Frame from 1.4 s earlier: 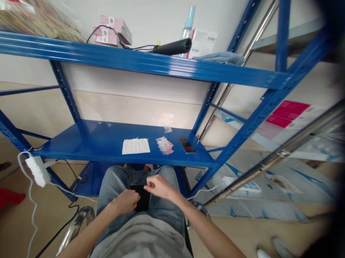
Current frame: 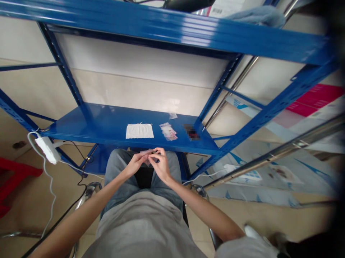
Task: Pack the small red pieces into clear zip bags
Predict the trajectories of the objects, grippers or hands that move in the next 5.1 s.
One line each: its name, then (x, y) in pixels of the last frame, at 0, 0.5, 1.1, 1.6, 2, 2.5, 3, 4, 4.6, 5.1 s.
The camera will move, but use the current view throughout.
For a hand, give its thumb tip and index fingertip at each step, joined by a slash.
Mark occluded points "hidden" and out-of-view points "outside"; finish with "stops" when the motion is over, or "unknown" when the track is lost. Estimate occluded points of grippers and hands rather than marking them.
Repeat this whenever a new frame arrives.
clear zip bag: (146, 153) (144, 162) (149, 162) (148, 161) (148, 160) (146, 161) (146, 162) (147, 161) stops
left hand: (148, 156)/(153, 152) (146, 157)/(145, 158) (147, 159)/(147, 164) (151, 164)/(150, 168) (149, 161)/(151, 166) (148, 160)/(147, 162) (148, 161)/(148, 165) (147, 164)/(147, 167) (146, 166)/(146, 169) (145, 163)/(145, 166)

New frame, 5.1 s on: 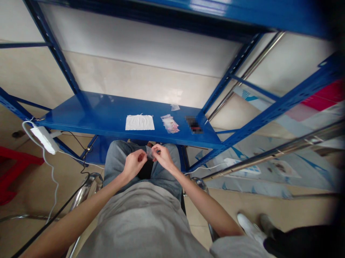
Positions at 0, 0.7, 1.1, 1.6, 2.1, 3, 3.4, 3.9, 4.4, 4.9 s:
clear zip bag: (149, 152) (149, 147) (144, 134) (138, 111) (140, 111) (139, 112) (140, 111) (119, 104) (113, 116) (113, 116)
left hand: (146, 155)/(146, 158) (147, 152)/(147, 152) (139, 137)/(139, 136) (133, 110)/(134, 112) (135, 108)/(136, 110) (139, 109)/(139, 110) (135, 107)/(137, 109) (120, 108)/(118, 109) (124, 124)/(123, 122) (142, 149)/(141, 155)
right hand: (152, 151)/(152, 151) (156, 146)/(155, 143) (160, 135)/(157, 131) (149, 125)/(147, 119) (149, 125)/(147, 119) (149, 125)/(147, 119) (149, 126)/(147, 119) (150, 125)/(147, 118) (170, 121)/(171, 115) (173, 116)/(170, 115)

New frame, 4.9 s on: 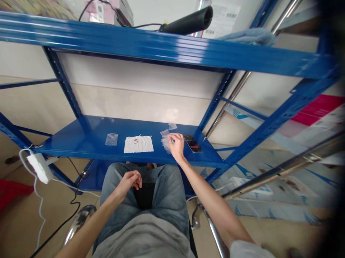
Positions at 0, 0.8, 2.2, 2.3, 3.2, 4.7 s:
clear zip bag: (165, 134) (146, 173) (146, 180) (145, 181) (146, 183) (139, 160)
left hand: (141, 174)/(140, 180) (139, 173)/(139, 179) (148, 182)/(147, 186) (148, 182)/(147, 186) (143, 188)/(142, 191) (134, 163)/(134, 162)
right hand: (170, 136)/(167, 136) (150, 175)/(148, 176) (146, 179)/(147, 182) (146, 178)/(147, 182) (151, 185)/(148, 178) (157, 161)/(156, 158)

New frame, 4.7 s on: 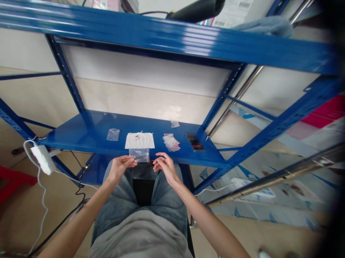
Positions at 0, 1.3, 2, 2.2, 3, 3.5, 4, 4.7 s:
clear zip bag: (140, 156) (145, 130) (123, 117) (109, 128) (113, 135) stops
clear zip bag: hidden hidden hidden hidden (170, 133) (147, 168) (147, 178) (143, 178)
left hand: (135, 158)/(135, 157) (142, 128)/(143, 129) (120, 119)/(120, 121) (111, 133)/(109, 133) (125, 155)/(129, 150) (143, 170)/(145, 172) (142, 171)/(143, 175) (145, 175)/(146, 179)
right hand: (158, 158)/(157, 155) (152, 140)/(152, 128) (153, 139)/(152, 128) (159, 139)/(156, 128) (172, 136)/(170, 136) (153, 167)/(151, 170) (150, 171)/(149, 174) (145, 178)/(144, 176)

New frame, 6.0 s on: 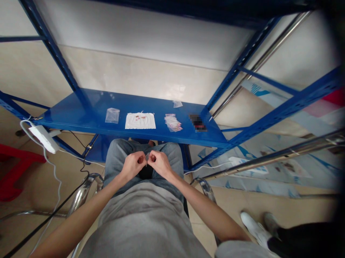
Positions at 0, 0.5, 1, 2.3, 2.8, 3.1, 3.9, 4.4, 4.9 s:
clear zip bag: (147, 157) (149, 156) (147, 149) (143, 112) (144, 113) (144, 113) (143, 110) stops
left hand: (144, 161)/(145, 163) (145, 161)/(146, 164) (142, 149)/(145, 151) (138, 109)/(141, 110) (140, 109)/(141, 111) (140, 110)/(143, 109) (140, 108)/(141, 110) (137, 106)/(139, 108) (139, 107)/(141, 106)
right hand: (150, 160)/(150, 161) (153, 158)/(149, 156) (153, 149)/(152, 147) (155, 113)/(155, 109) (155, 114)/(155, 109) (154, 114)/(155, 109) (149, 116)/(147, 113) (149, 117)/(146, 117) (150, 117)/(147, 117)

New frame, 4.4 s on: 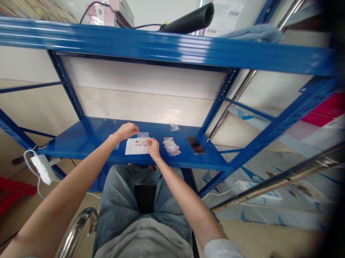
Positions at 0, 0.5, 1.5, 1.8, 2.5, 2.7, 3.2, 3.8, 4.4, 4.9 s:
clear zip bag: (143, 135) (144, 135) (109, 139) (118, 139) (120, 142) stops
clear zip bag: hidden hidden hidden hidden (173, 138) (151, 166) (147, 180) (142, 178) (145, 180) (147, 181)
left hand: (137, 133)/(138, 134) (138, 133)/(140, 133) (112, 147)/(109, 144) (113, 144)/(115, 139) (136, 167)/(137, 160) (142, 172)/(147, 173) (141, 175)/(143, 178) (143, 174)/(142, 178) (147, 178)/(146, 181) (148, 182)/(148, 184)
right hand: (148, 141)/(145, 142) (148, 142)/(145, 142) (167, 144)/(167, 137) unknown

